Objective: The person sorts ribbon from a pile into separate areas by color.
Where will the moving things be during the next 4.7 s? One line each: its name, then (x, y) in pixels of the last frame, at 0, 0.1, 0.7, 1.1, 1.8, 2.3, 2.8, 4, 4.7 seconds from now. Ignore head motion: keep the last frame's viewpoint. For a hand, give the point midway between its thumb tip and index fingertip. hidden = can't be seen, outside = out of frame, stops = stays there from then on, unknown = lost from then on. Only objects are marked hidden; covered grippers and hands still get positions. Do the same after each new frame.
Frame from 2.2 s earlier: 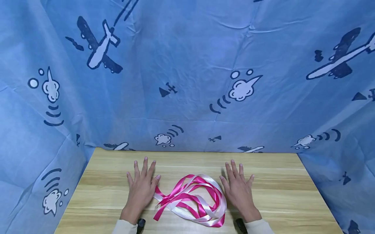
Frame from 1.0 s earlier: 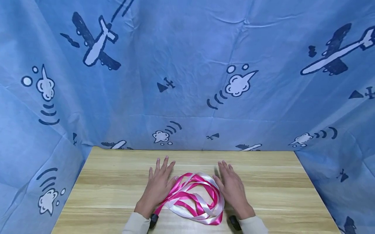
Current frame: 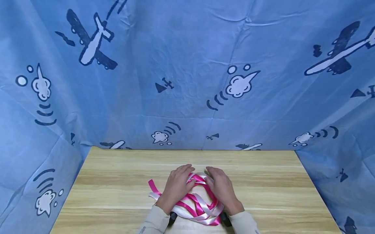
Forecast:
white satin ribbon: (200, 174) (200, 174) (200, 175) (199, 176) (201, 169) (201, 166) (200, 169) (195, 175) (192, 171)
left hand: (200, 174) (201, 175) (199, 176) (200, 177) (199, 173) (198, 170) (196, 172) (195, 171) (190, 170)
right hand: (212, 173) (212, 174) (211, 179) (212, 178) (215, 170) (216, 168) (215, 171) (204, 176) (207, 172)

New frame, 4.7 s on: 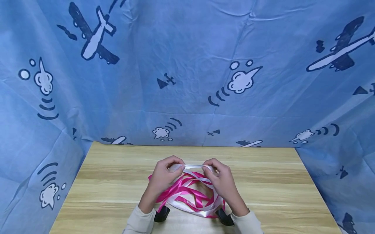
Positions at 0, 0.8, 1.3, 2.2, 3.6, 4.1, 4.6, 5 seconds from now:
white satin ribbon: (193, 166) (192, 166) (190, 164) (190, 162) (192, 161) (194, 155) (193, 151) (193, 150)
left hand: (191, 166) (177, 166) (161, 164) (141, 161) (132, 159) (139, 151) (145, 146) (149, 146)
right hand: (208, 168) (218, 166) (228, 163) (253, 162) (265, 160) (263, 155) (256, 152) (251, 151)

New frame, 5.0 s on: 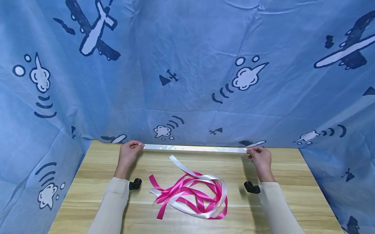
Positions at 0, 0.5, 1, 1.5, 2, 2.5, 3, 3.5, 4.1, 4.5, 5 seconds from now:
left hand: (149, 145) (151, 147) (153, 146) (152, 147) (148, 146) (151, 147) (169, 158) (188, 166) (209, 173) (214, 179) (214, 180)
right hand: (254, 150) (250, 152) (249, 151) (249, 151) (253, 152) (255, 153) (246, 164) (238, 171) (227, 174) (220, 176) (218, 181)

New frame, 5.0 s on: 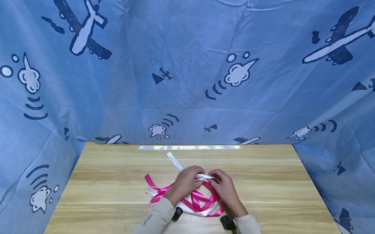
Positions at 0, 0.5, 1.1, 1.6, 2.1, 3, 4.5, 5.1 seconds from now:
white satin ribbon: (205, 176) (205, 174) (205, 172) (205, 173) (205, 171) (203, 164) (193, 165) (192, 164)
left hand: (210, 177) (212, 175) (214, 175) (215, 178) (212, 172) (192, 165) (157, 163) (148, 163)
right hand: (214, 177) (216, 173) (217, 170) (217, 172) (218, 169) (227, 165) (242, 164) (248, 163)

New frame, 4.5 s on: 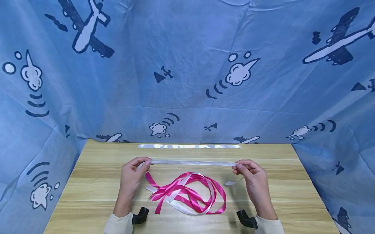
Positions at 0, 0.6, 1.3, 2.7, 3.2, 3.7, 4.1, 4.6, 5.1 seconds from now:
white satin ribbon: (193, 163) (192, 163) (190, 163) (187, 164) (188, 163) (187, 159) (187, 153) stops
left hand: (157, 161) (149, 161) (136, 161) (121, 163) (120, 162) (121, 158) (127, 151) (132, 148) (137, 149)
right hand: (242, 163) (248, 162) (256, 161) (266, 161) (268, 161) (266, 157) (261, 152) (253, 149) (252, 152)

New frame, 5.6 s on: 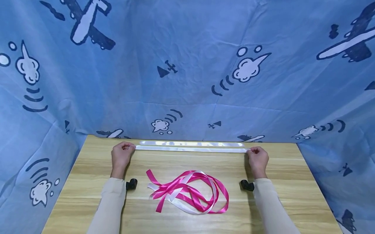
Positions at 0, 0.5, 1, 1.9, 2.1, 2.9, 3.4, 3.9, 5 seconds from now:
white satin ribbon: (210, 181) (210, 181) (210, 181) (210, 181) (210, 181) (210, 181) (210, 181) (201, 171) (205, 168)
left hand: (140, 146) (141, 146) (137, 143) (160, 156) (169, 161) (190, 168) (200, 170) stops
right hand: (255, 151) (255, 151) (260, 150) (250, 157) (245, 160) (222, 169) (210, 171) (209, 172) (218, 169)

